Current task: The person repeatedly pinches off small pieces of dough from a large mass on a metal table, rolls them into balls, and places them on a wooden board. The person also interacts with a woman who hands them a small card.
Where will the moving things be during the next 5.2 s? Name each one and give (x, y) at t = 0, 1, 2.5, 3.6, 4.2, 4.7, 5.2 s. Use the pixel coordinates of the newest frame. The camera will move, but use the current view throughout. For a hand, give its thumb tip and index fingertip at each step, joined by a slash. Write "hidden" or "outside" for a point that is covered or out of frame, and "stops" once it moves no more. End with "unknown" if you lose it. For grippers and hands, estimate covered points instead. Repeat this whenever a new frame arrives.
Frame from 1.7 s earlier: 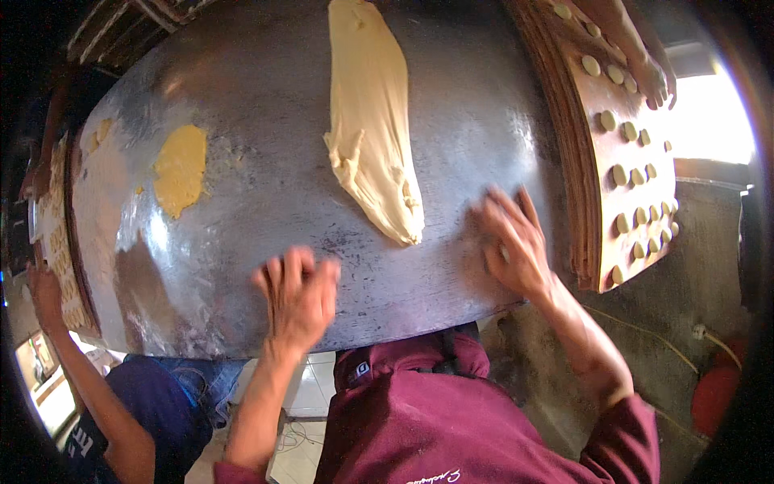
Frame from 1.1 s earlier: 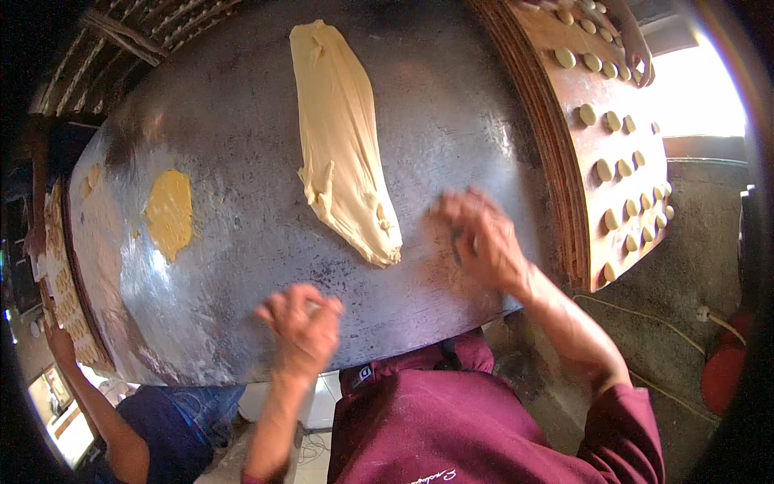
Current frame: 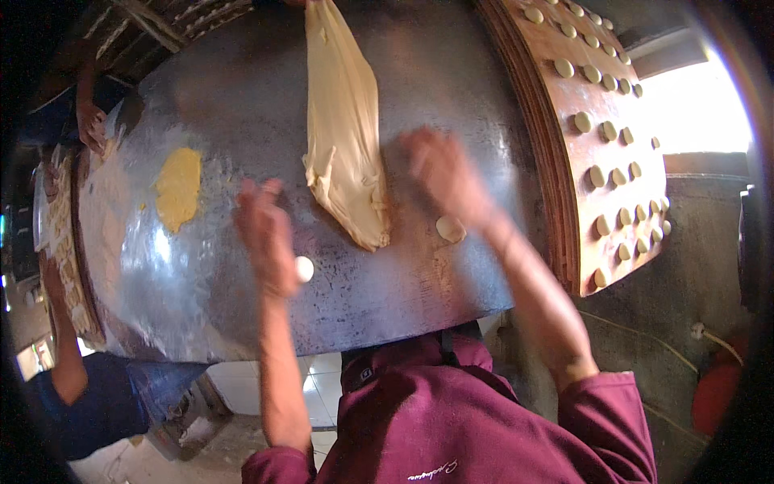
large elongated dough mass: (345, 131) (345, 131) (345, 131) (345, 131) (345, 131) (345, 131) (364, 135)
left hand: (305, 236)/(299, 206) (300, 241)/(302, 235) (460, 235)/(440, 201) (485, 343)/(513, 312) (400, 315)/(420, 272) (306, 255)/(313, 222) (382, 252)/(387, 274)
right hand: (418, 186)/(412, 171) (405, 190)/(399, 145) (546, 199)/(459, 197) (545, 377)/(476, 324) (511, 289)/(525, 261) (399, 253)/(427, 226) (464, 267)/(479, 262)

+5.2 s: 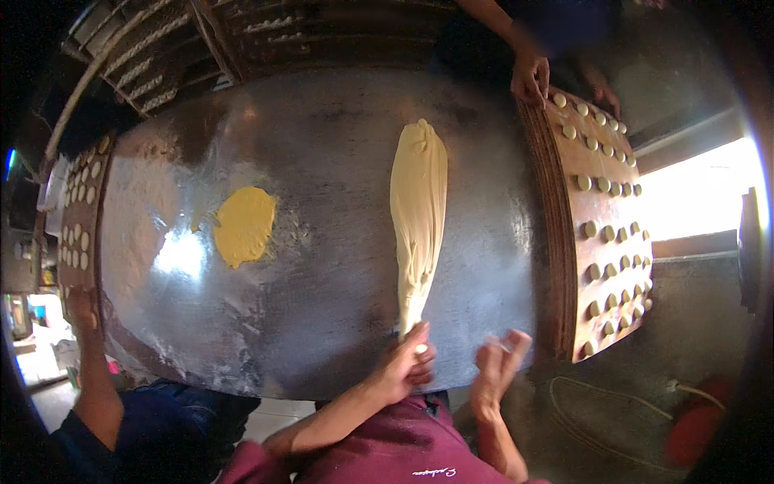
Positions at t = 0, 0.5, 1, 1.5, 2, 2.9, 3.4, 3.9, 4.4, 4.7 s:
large elongated dough mass: (418, 218) (431, 224) (477, 290) stops
small dough ball: hidden (194, 404) hidden hidden hidden hidden (447, 400) (431, 404) (416, 407) (413, 398)
left hand: (421, 323)/(420, 341) (239, 371)/(269, 357) (391, 362)/(398, 347) (360, 337)/(358, 322) (378, 337)/(375, 324) (482, 402)/(474, 395) (442, 396)/(475, 383) (420, 372)/(421, 372) (433, 412)/(436, 413) (427, 399)/(433, 398)
right hand: (487, 342)/(498, 338) (389, 371)/(403, 340) (426, 378)/(441, 348) (457, 331)/(462, 303) (434, 312)/(446, 279) (481, 427)/(478, 418) (491, 395)/(494, 391) (491, 368)/(496, 342) (496, 385)/(493, 366) (495, 361)/(503, 336)

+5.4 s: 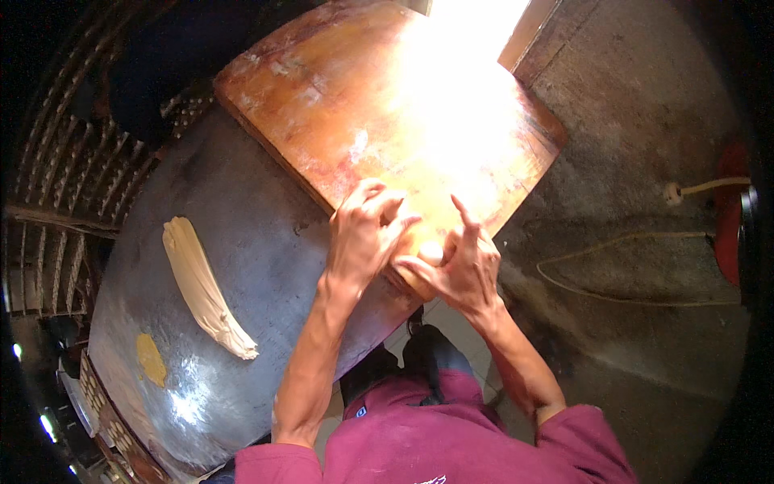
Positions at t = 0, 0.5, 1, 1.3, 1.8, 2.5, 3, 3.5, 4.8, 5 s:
large elongated dough mass: (202, 288) (205, 272) (219, 283) (205, 296) (205, 279) stops
small dough ball: (325, 313) (405, 214) stops
left hand: (412, 224)/(400, 197) (237, 391)/(232, 383) (263, 387)/(281, 389) outside/(215, 475) (213, 304)/(224, 285) (260, 362)/(254, 356) (294, 394)/(290, 390) (241, 366)/(241, 362) (274, 396)/(270, 384) (310, 385)/(306, 379)
right hand: (413, 259)/(458, 213) (251, 354)/(240, 340) (244, 367)/(246, 357) (267, 421)/(277, 394) (341, 415)/(348, 393) (303, 310)/(280, 292) (314, 354)/(286, 340) (276, 284)/(239, 256) (349, 336)/(328, 314) (313, 370)/(285, 352)

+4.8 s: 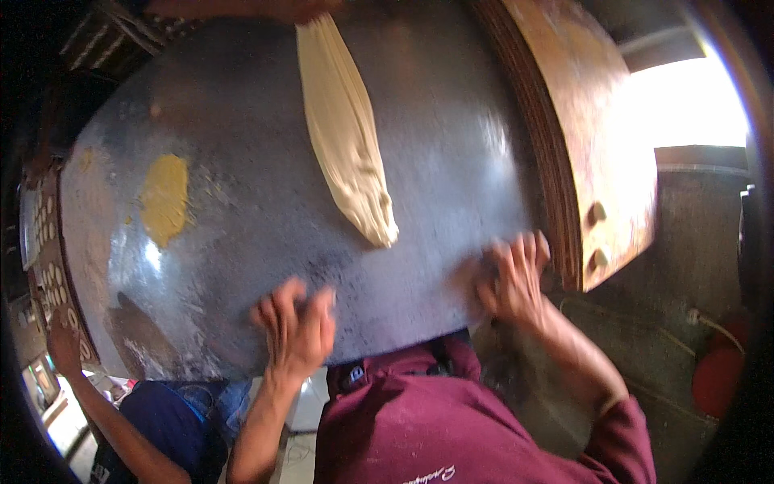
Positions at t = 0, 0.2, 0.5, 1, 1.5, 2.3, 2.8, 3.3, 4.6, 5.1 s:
large elongated dough mass: (343, 131) (343, 131) (343, 131) (343, 131) (343, 131) (346, 120) (344, 117) (335, 117) (341, 120) (341, 120)
small dough ball: hidden hidden hidden hidden (599, 203) (618, 210) stops
small dough ball: hidden hidden hidden hidden (619, 269) (618, 246) stops
left hand: (334, 317)/(341, 300) (394, 318)/(397, 310) (382, 287)/(385, 281) (328, 292)/(331, 286) (600, 217)/(613, 191) (330, 248)/(337, 223) (331, 257)/(334, 245) (402, 193)/(428, 200) (342, 303)/(340, 290) (381, 317)/(384, 308)
right hand: (470, 281)/(473, 250) (415, 303)/(405, 271) (411, 261)/(405, 209) (423, 250)/(435, 190) (607, 263)/(660, 263) (360, 262)/(378, 242) (339, 198)/(351, 183) (432, 279)/(419, 266) (472, 275)/(461, 249) (416, 311)/(405, 281)

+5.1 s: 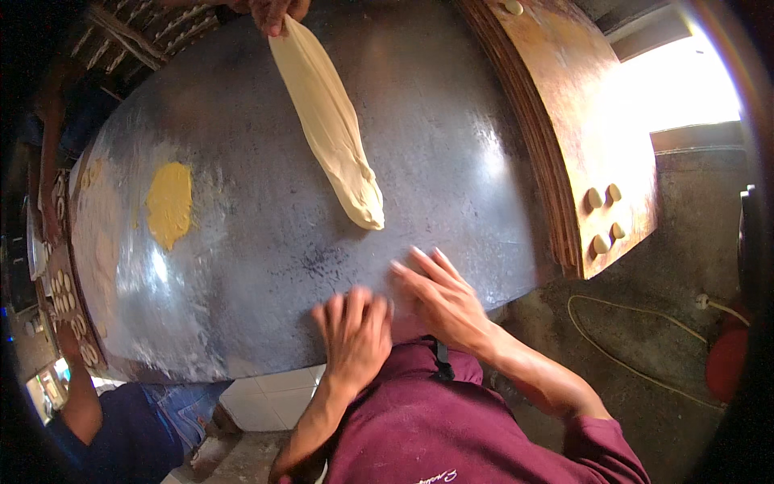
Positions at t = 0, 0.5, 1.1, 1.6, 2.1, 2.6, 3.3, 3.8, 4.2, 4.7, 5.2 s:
large elongated dough mass: (324, 121) (324, 121) (324, 121) (324, 121) (324, 121) (354, 115) (370, 121) (368, 133) stops
small dough ball: hidden hidden hidden (570, 172) (633, 201) stops
small dough ball: hidden hidden hidden (609, 247) (635, 233) stops
left hand: (377, 314)/(379, 305) (328, 277)/(328, 265) (310, 273)/(312, 264) (585, 196)/(597, 159) (586, 244)/(595, 201) (371, 194)/(390, 186) (290, 281)/(323, 252) (413, 297)/(412, 289) (406, 259)/(396, 229) (406, 175)/(383, 155) (397, 233)/(383, 221)
right hand: (413, 308)/(399, 277) (437, 229)/(424, 185) (427, 232)/(432, 172) (609, 243)/(659, 240) (612, 245)/(626, 240) (385, 233)/(396, 216) (373, 277)/(392, 254) (484, 273)/(479, 243) (477, 198)/(469, 169) (430, 145)/(431, 116) (475, 198)/(481, 190)

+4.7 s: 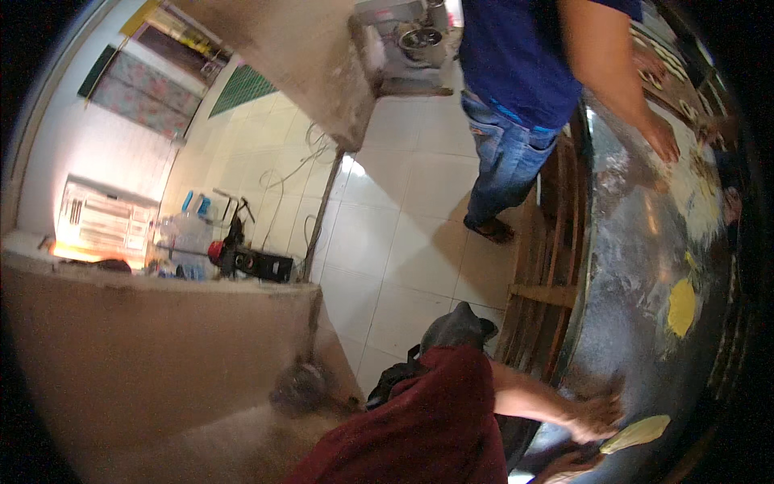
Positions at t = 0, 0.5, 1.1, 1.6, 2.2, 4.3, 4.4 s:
large elongated dough mass: (636, 433) (636, 433) (636, 433) (636, 433) (636, 433) (622, 436) (618, 436)
left hand: (597, 441)/(613, 433) (575, 423)/(582, 414) (613, 428)/(626, 423) (545, 388)/(549, 394) (551, 410)/(554, 416) (590, 441)/(575, 452) (586, 434)/(572, 441)
right hand: (589, 453)/(601, 461) (552, 472)/(550, 475) (564, 452)/(544, 457) (530, 445)/(553, 442) (550, 428)/(580, 438) (549, 471)/(550, 483) (556, 464)/(557, 476)

